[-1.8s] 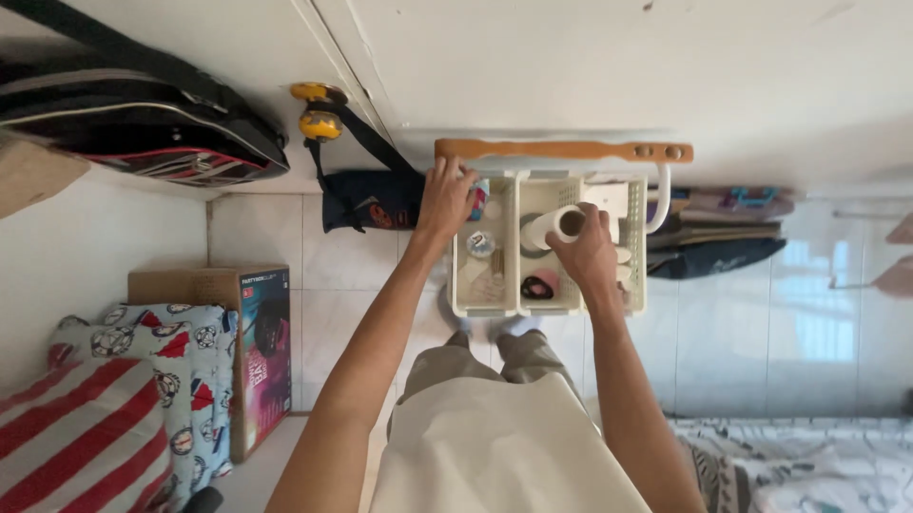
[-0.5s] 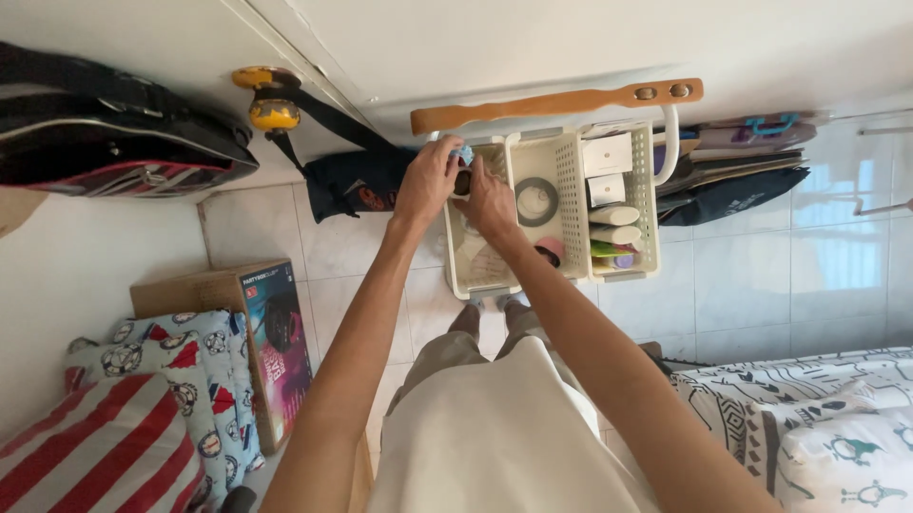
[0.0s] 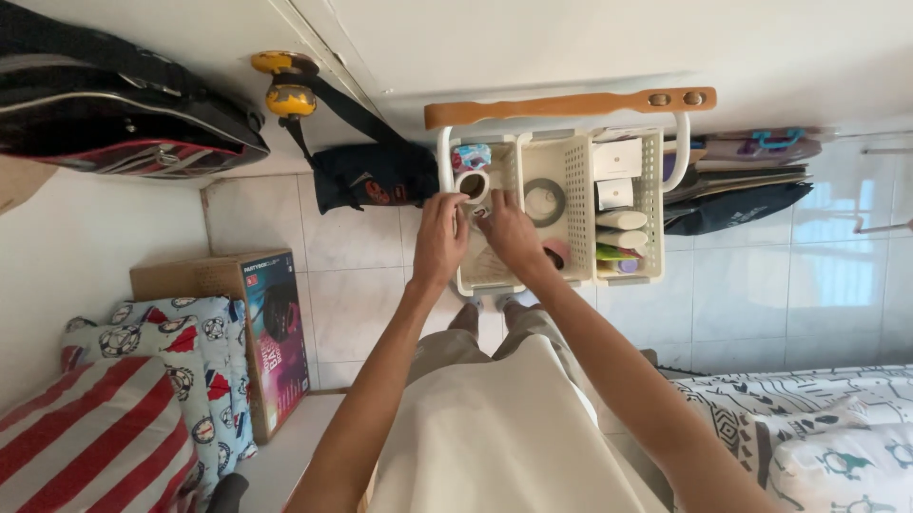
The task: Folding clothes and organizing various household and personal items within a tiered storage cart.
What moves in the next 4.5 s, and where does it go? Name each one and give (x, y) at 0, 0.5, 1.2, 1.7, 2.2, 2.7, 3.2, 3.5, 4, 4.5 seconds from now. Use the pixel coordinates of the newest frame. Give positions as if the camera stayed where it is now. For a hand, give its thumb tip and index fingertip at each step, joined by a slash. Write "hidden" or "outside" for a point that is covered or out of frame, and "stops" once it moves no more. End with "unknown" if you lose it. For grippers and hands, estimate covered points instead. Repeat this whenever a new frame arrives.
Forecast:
small white plastic sachet: hidden hidden hidden hidden hidden hidden (485, 249) (517, 225) (552, 225) (535, 243)
left hand: (460, 213)/(462, 194) (465, 219)/(462, 197) (484, 229)/(485, 212) (483, 237)/(485, 218) (467, 245)/(477, 209) (457, 232)/(476, 211) (467, 227)/(478, 214) (517, 223)/(518, 217) (513, 220)/(513, 215) (478, 222)/(480, 207)
right hand: (478, 219)/(493, 195) (487, 221)/(486, 211) (550, 238)/(546, 232) (550, 243)/(541, 237) (498, 216)/(487, 216) (475, 265)/(476, 241) (482, 255)/(481, 246) (522, 231)/(528, 217) (552, 232)/(558, 212) (543, 238)/(543, 219)

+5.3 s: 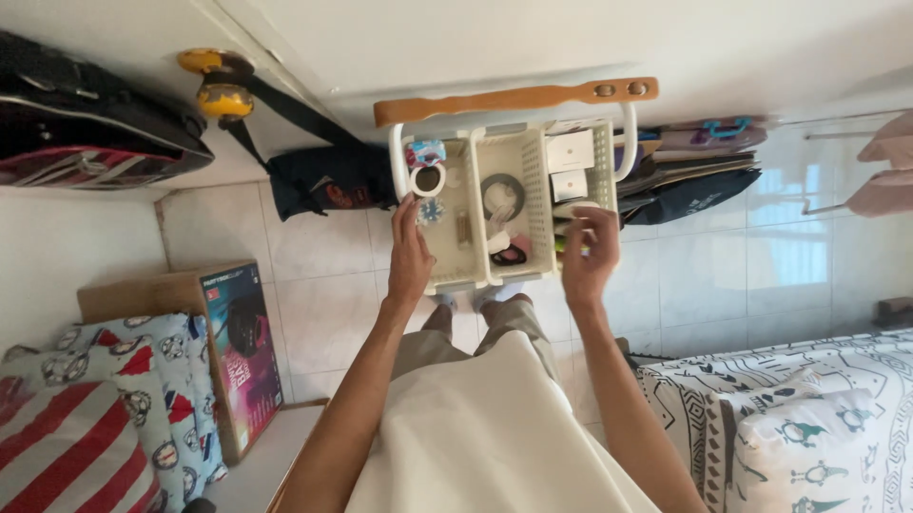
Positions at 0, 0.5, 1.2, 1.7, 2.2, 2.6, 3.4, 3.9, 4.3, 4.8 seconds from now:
white tiered storage cart: (511, 202) (511, 202) (526, 212) (522, 212) (520, 219) (520, 216) (524, 221) (522, 219) (515, 214) (512, 214)
left hand: (421, 233)/(420, 198) (437, 223)/(432, 194) (438, 222)/(404, 184) (445, 212)/(395, 182) (442, 218)/(397, 179) (449, 223)/(398, 179) (449, 222)/(403, 177) (448, 221)/(398, 176) (440, 214)/(389, 178) (438, 216)/(384, 175)
right hand: (576, 221)/(574, 212) (631, 191)/(646, 169) (636, 184)/(652, 145) (609, 183)/(637, 135) (616, 179)/(634, 134) (614, 180)/(634, 135) (631, 193)/(645, 138) (630, 190)/(643, 139) (611, 181)/(635, 134) (611, 183)/(633, 133)

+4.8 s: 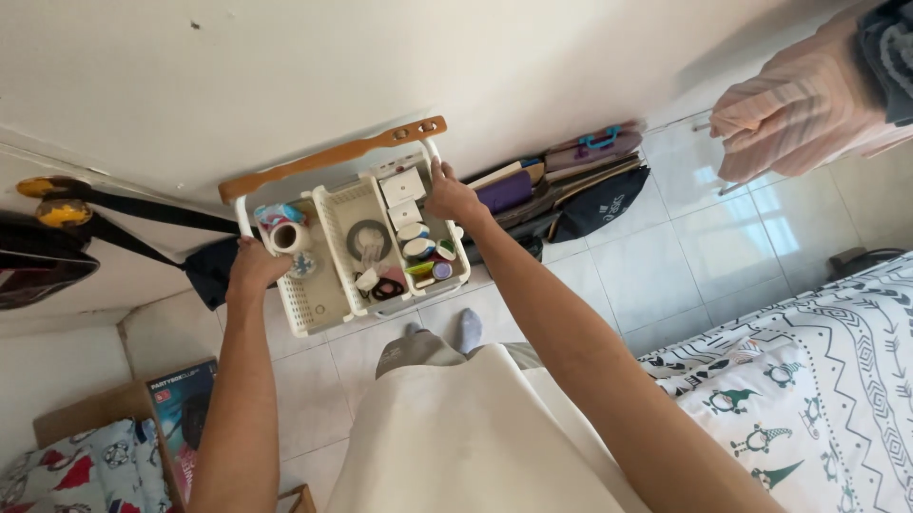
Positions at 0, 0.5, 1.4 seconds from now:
left hand: (288, 261)/(238, 238) (303, 256)/(252, 240) (280, 234)/(265, 240)
right hand: (433, 200)/(441, 156) (434, 202)/(446, 155) (449, 176)/(478, 161)

